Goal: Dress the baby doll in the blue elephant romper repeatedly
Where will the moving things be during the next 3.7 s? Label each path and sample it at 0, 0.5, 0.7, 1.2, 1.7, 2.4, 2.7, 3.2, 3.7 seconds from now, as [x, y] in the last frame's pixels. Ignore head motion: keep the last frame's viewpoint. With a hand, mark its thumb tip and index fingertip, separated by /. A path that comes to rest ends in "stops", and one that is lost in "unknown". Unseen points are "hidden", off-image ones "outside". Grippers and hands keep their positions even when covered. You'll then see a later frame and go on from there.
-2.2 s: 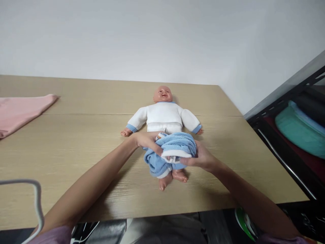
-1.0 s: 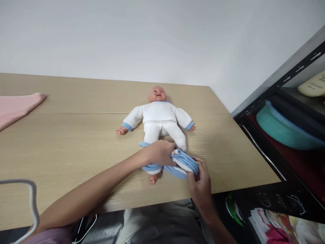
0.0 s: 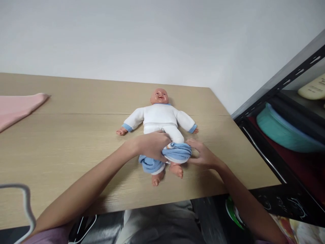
baby doll in white top: [160, 127] [161, 127] [161, 127] [161, 127] [161, 131] [162, 135] [161, 134] [162, 135] [163, 137]
blue elephant romper: [170, 156] [168, 155] [167, 150] [164, 142] [162, 139] [164, 143] [163, 141] [163, 142] [164, 144]
left hand: [168, 160]/[168, 156] [166, 153]/[169, 144] [159, 155]/[158, 143] [152, 129]/[151, 127] [151, 122]/[149, 123] [150, 118]/[147, 123] [150, 116]/[149, 122] [146, 121]/[146, 125] [147, 129]/[146, 129]
right hand: [183, 157]/[183, 154] [184, 156]/[183, 151] [182, 133]/[183, 137] [176, 121]/[178, 126] [175, 121]/[175, 124] [173, 124]/[177, 125] [173, 118]/[177, 122] [178, 124]/[176, 126] [180, 133]/[181, 132]

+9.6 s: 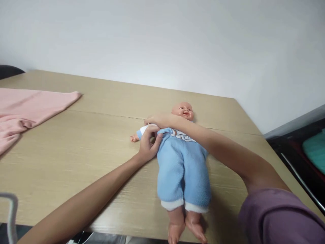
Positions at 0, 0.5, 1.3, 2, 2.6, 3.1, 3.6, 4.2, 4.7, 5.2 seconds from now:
left hand: [163, 133]/[160, 133] [159, 141]/[157, 138] [154, 121]/[152, 125] [165, 118]/[162, 121] unknown
right hand: [149, 128]/[149, 127] [167, 123]/[161, 118] [166, 128]/[167, 124] [174, 121]/[177, 120] [182, 117]/[185, 117] [187, 124]/[188, 124] [192, 127]/[194, 131] [221, 153]/[222, 142] [223, 144]/[228, 138] [203, 145]/[204, 142]

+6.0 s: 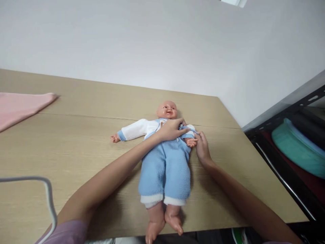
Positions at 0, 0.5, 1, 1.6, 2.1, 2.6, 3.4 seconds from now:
left hand: [190, 129]/[184, 129] [181, 122]/[180, 121] [175, 125]/[180, 120] [181, 124]/[182, 122] [189, 144]/[185, 142] [183, 139]/[187, 135] [190, 132]/[189, 126]

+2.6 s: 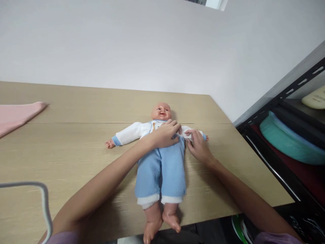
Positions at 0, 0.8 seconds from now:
left hand: [177, 138]/[181, 134] [184, 131]/[182, 125]
right hand: [187, 139]/[185, 135] [196, 133]/[214, 117]

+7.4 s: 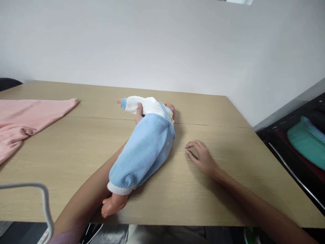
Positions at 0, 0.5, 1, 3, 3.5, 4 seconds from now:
baby doll in white top: hidden hidden [168, 139] [184, 153] stops
blue elephant romper: hidden hidden [164, 156] [183, 163] [182, 164] [183, 167]
right hand: [188, 151]/[187, 150] [187, 153]/[186, 148] [186, 151]/[184, 150] [215, 125]/[208, 127] unknown

